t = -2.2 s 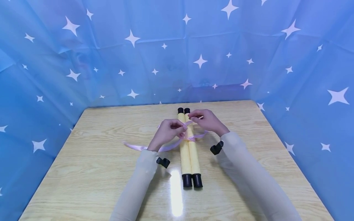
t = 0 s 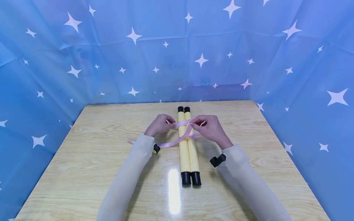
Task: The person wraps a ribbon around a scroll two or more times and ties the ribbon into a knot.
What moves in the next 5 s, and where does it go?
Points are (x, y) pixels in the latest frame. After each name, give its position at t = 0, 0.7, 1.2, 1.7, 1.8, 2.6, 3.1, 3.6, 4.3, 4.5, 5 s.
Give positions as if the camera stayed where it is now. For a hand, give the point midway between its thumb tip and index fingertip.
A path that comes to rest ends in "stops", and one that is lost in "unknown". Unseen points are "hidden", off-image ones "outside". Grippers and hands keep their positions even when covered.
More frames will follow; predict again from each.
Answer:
left hand: (180, 124) (172, 125) (161, 137) (160, 162) (159, 161) (166, 158) (185, 142) (189, 148) (189, 128) stops

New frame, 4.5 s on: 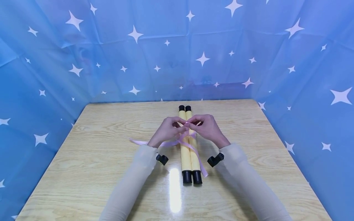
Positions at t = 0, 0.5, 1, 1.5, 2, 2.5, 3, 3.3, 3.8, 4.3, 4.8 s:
pink satin ribbon: (186, 134) (185, 136) (184, 136) (185, 136) (186, 136) (186, 136) (185, 136) (186, 135) (190, 137) (193, 141) (193, 139)
left hand: (192, 127) (192, 128) (191, 128) (190, 127) (189, 128) (187, 128) (183, 130) (185, 128) (194, 133) (196, 143) (195, 139)
right hand: (190, 124) (192, 125) (194, 147) (201, 146) (222, 142) (238, 144) (231, 147) (217, 136) (200, 129) (193, 130) (196, 131)

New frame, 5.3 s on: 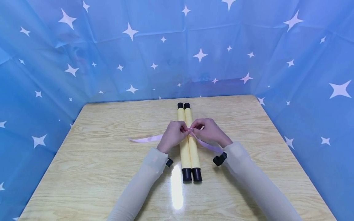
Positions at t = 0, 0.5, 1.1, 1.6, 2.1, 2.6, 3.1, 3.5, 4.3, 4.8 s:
left hand: (193, 132) (192, 130) (191, 131) (190, 130) (183, 137) (178, 130) (177, 127) (176, 127) (174, 128) (174, 130)
right hand: (195, 131) (194, 134) (194, 130) (195, 130) (198, 127) (206, 123) (213, 123) (217, 125) (217, 125) (220, 126)

